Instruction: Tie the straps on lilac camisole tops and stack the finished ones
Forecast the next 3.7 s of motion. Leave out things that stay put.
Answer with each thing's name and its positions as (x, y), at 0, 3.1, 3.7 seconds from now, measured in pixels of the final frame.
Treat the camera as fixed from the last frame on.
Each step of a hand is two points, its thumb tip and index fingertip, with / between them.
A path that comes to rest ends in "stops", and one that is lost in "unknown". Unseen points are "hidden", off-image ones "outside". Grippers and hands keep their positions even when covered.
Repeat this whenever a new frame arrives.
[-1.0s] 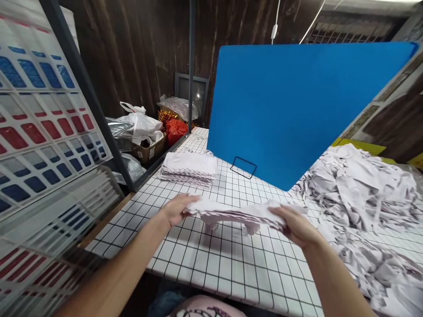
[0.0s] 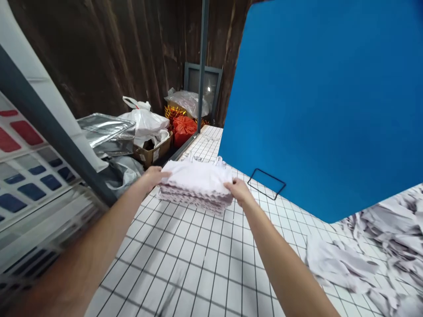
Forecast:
lilac camisole top: (336, 262) (358, 268) (229, 272)
left hand: (174, 175)/(166, 173) (191, 189)/(197, 175) (223, 262)/(220, 255)
right hand: (225, 184)/(228, 182) (325, 266)/(326, 265) (265, 281)/(262, 269)

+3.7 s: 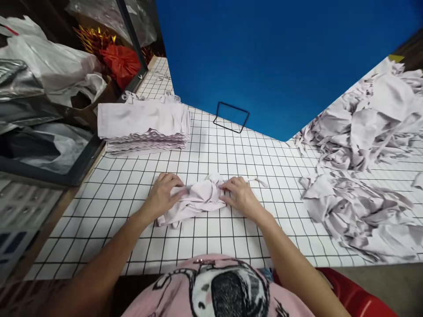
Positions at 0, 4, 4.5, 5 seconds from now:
bundle of flat lilac camisoles: (141, 120) (152, 122) stops
lilac camisole top: (197, 198) (184, 200) stops
right hand: (223, 195)/(221, 188) (175, 123)/(185, 129) stops

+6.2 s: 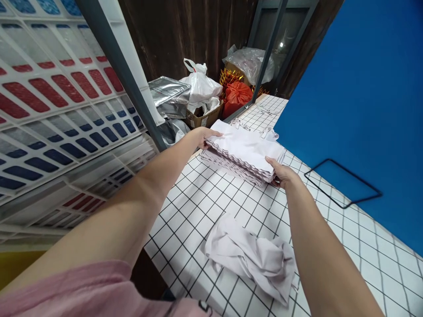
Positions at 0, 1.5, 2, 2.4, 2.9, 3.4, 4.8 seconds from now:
bundle of flat lilac camisoles: (245, 148) (232, 146) (240, 150) stops
lilac camisole top: (250, 256) (250, 256) (250, 256) (250, 256) (261, 264) outside hidden
left hand: (223, 137)/(218, 138) (212, 146)/(207, 143) (239, 136)/(238, 133) (240, 133)/(238, 127) (248, 244)/(244, 236) (243, 295)/(243, 285) unknown
right hand: (264, 158)/(269, 167) (245, 141)/(249, 133) (248, 140)/(252, 133) (248, 141)/(255, 131) (306, 279)/(303, 275) outside/(274, 281) unknown

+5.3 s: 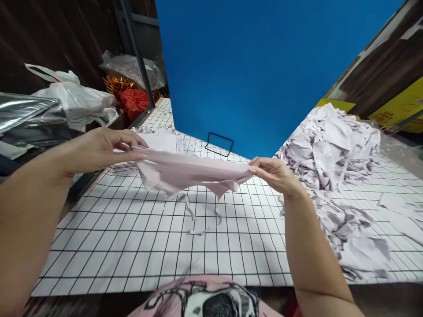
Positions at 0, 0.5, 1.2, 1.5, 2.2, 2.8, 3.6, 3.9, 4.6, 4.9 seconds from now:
lilac camisole top: (195, 172) (213, 209) (211, 206) (210, 207) (192, 167) (217, 170) (223, 124) (215, 197) (212, 209) (204, 208)
left hand: (144, 160)/(138, 156) (210, 196)/(206, 190) (223, 184)/(217, 179) (219, 178)/(214, 178) (168, 87)/(162, 102) (165, 137)/(163, 134) (172, 96)/(174, 103) unknown
right hand: (253, 171)/(253, 176) (219, 177)/(225, 183) (219, 165)/(221, 179) (219, 175)/(217, 181) (219, 194)/(220, 194) (271, 163)/(274, 156) (265, 132)/(279, 128) (251, 208)/(251, 208) (243, 199)/(244, 203) (228, 179)/(231, 180)

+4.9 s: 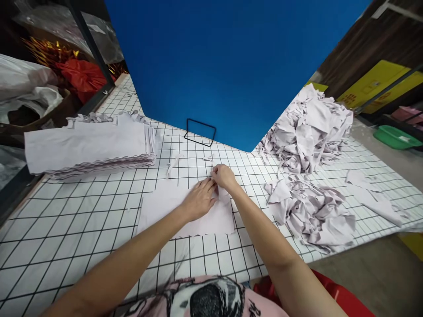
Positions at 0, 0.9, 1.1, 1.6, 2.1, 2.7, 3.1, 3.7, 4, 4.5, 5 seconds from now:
left hand: (217, 197)/(218, 184) (217, 198)/(215, 183) (218, 198)/(217, 183) (217, 198)/(216, 184) (217, 197)/(216, 184) (219, 198)/(221, 195) (217, 189)/(216, 191) (213, 189)/(210, 195) (210, 190)/(207, 197) (208, 191)/(205, 197) (209, 193)/(205, 200)
right hand: (211, 172)/(214, 173) (215, 181)/(221, 184) (215, 181)/(220, 183) (237, 213)/(237, 221) (241, 223)/(236, 223) (226, 192)/(228, 195) (216, 184)/(218, 187) (215, 166)/(215, 168) (207, 187)/(199, 184) (209, 190)/(210, 191) (208, 192)/(208, 192)

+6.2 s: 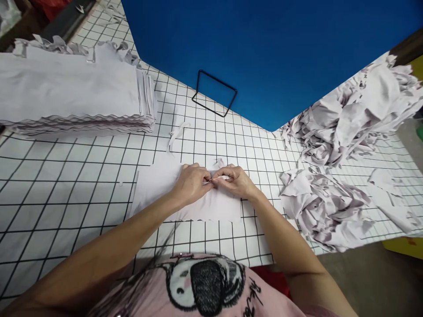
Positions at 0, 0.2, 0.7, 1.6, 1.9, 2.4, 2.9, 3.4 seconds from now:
right hand: (215, 180)/(214, 182) (214, 180)/(214, 183) (215, 180)/(215, 182) (215, 180)/(216, 182) (216, 180)/(216, 183) (217, 181)/(217, 184) (219, 178)/(222, 181) (216, 140)/(224, 142)

